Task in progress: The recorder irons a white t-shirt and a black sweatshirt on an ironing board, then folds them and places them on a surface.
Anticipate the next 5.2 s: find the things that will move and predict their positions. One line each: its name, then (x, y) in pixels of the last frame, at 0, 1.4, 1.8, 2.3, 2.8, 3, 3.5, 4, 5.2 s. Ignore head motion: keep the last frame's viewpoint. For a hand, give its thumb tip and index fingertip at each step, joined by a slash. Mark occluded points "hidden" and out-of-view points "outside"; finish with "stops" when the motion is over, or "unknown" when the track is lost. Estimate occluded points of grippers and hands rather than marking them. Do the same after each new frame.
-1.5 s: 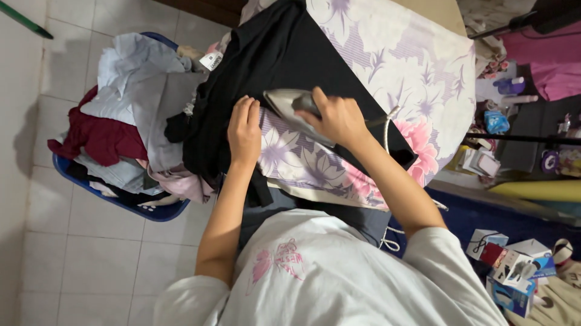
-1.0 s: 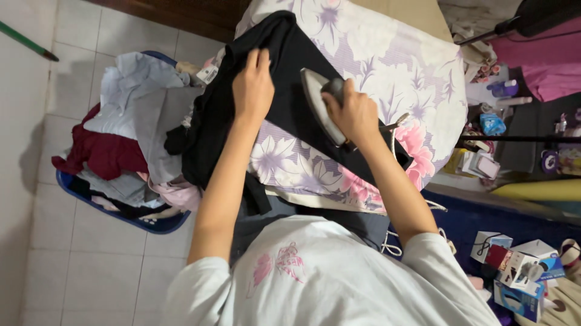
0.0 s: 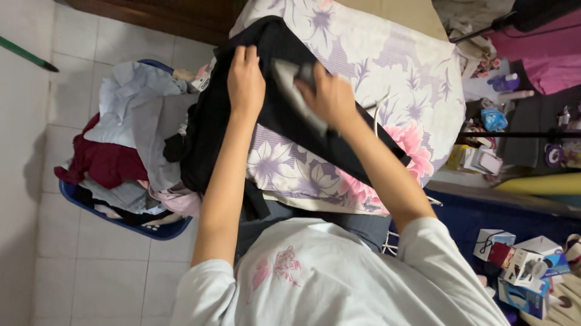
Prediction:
gray clothes iron: (298, 91) (472, 96) (465, 91) (470, 87) stops
black sweatshirt: (265, 91) (265, 91) (265, 91) (259, 84) (280, 104) (290, 134) (233, 100) (246, 82) (258, 187)
left hand: (256, 57)/(254, 52) (315, 131)/(318, 123) (335, 142)/(339, 134) (317, 140)/(319, 131) (272, 108)/(247, 49) (267, 131)/(254, 69) (230, 132)/(224, 99) (293, 187)/(221, 135) (192, 163)/(217, 145)
right hand: (297, 85)/(320, 69) (459, 104)/(467, 104) (444, 103)/(459, 98) (364, 114)/(377, 105) (397, 169)/(403, 162) (431, 177)/(441, 173) (347, 131)/(349, 95) (346, 161)/(343, 149) (421, 212)/(433, 199)

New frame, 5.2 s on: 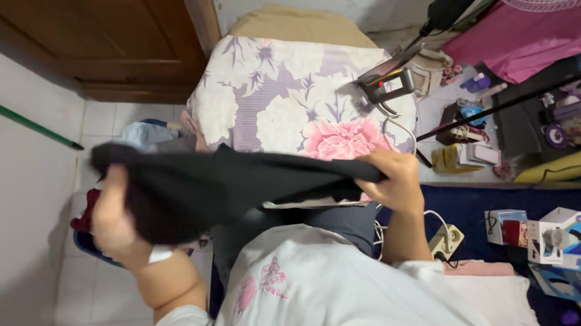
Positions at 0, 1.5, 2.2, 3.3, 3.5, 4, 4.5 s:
gray clothes iron: (388, 81) (388, 81) (388, 81) (294, 146) (278, 142) (330, 134) (297, 137)
black sweatshirt: (200, 186) (238, 112) (233, 121) (233, 121) (233, 121) (233, 121) (249, 136)
left hand: (120, 158)/(143, 146) (256, 166)/(267, 150) (287, 169)/(279, 144) (256, 167)/(253, 157) (254, 165)/(251, 157) (254, 134)/(256, 124) (250, 87)/(243, 81)
right hand: (353, 182)/(354, 166) (406, 151)/(413, 153) (388, 103)/(414, 92) (300, 143)/(320, 137) (284, 145)/(304, 135) (330, 134)/(353, 131) (306, 139)/(325, 131)

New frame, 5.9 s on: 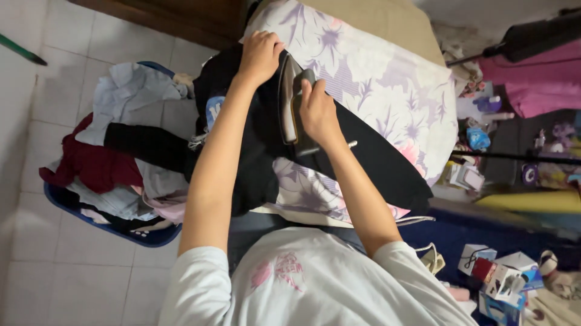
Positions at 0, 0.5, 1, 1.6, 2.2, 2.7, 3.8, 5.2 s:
gray clothes iron: (293, 98) (367, 161) (315, 163) (370, 159) (383, 149) (359, 140) (444, 185) (377, 172)
black sweatshirt: (259, 122) (264, 119) (264, 119) (264, 119) (271, 110) (271, 108) (259, 109) (250, 115)
left hand: (284, 45)/(278, 46) (281, 164)/(280, 150) (276, 170)/(275, 157) (294, 176)/(295, 161) (324, 111)/(330, 91) (316, 137)/(319, 126) (282, 124)/(280, 108) (273, 148)/(266, 124)
right hand: (305, 86)/(315, 94) (375, 153)/(385, 157) (320, 171)/(339, 161) (372, 158)/(392, 159) (382, 143)/(402, 152) (364, 137)/(386, 137) (450, 182)/(462, 183) (380, 180)/(401, 174)

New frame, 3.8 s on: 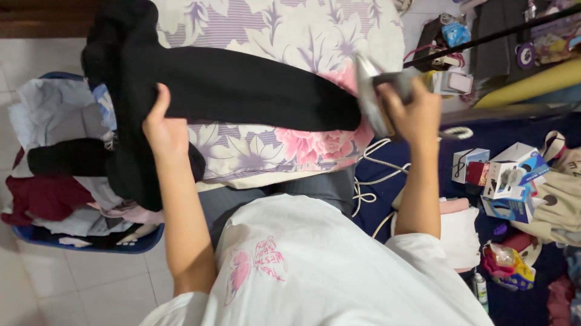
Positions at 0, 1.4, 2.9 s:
gray clothes iron: (379, 95) (312, 107) (381, 11)
black sweatshirt: (150, 81) (157, 92) (160, 88)
left hand: (162, 89)/(158, 71) (184, 119)/(167, 96) (216, 121)/(215, 118)
right hand: (379, 88)/(395, 86) (310, 114)/(333, 100) (380, 28)/(388, 26)

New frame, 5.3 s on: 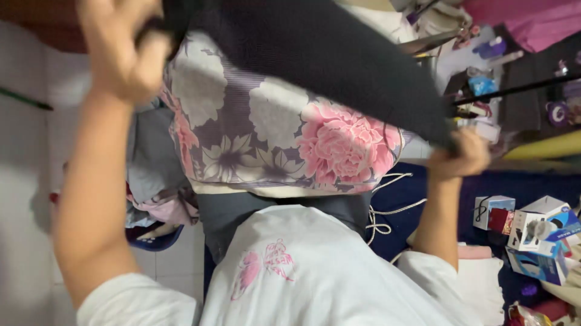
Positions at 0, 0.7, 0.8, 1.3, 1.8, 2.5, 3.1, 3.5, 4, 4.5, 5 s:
gray clothes iron: (428, 50) (428, 50) (428, 50) (428, 50) (393, 37) (188, 161) (120, 161) (205, 128) (215, 119) (277, 144) (317, 131)
black sweatshirt: (290, 41) (218, 95) (214, 93) (213, 92) (213, 92) (186, 94) (188, 97) (189, 103) (189, 104) (199, 103) (211, 99)
left hand: (160, 41)/(154, 18) (269, 116)/(264, 92) (280, 114)/(265, 87) (279, 125)/(260, 97) (238, 151)/(228, 139) (171, 132)/(185, 139) (173, 140)/(174, 138) (172, 139)/(174, 136) (169, 140)/(170, 136) (207, 130)/(206, 136) (215, 112)/(213, 102)
right hand: (442, 144)/(458, 133) (362, 144)/(371, 144) (363, 143)/(372, 145) (344, 139)/(352, 121) (408, 55)/(424, 44) (259, 138)/(281, 134) (201, 148)/(220, 132) (256, 112)/(280, 108) (253, 104)/(279, 103) (304, 135)/(327, 135) (337, 119)/(351, 121)

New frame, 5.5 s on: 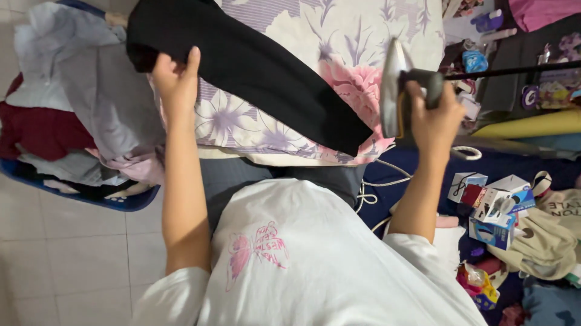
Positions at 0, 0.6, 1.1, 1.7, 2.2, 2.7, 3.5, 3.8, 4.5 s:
gray clothes iron: (406, 93) (327, 123) (273, 112) (390, 113) (441, 20) (452, 32) stops
black sweatshirt: (213, 41) (194, 47) (190, 48) (194, 34) (184, 22) (173, 18) (112, 28) outside (324, 105)
left hand: (195, 48)/(184, 37) (152, 48)/(143, 35) (151, 47)/(143, 34) (162, 41)/(151, 26) (159, 28)/(149, 14) (145, 23)/(124, 2) (41, 41)/(20, 39) outside outside
right hand: (412, 84)/(425, 90) (329, 127)/(348, 120) (277, 117)/(302, 107) (399, 105)/(405, 103) (406, 44)/(424, 44) (407, 51)/(448, 48) outside outside (502, 132)/(491, 142)

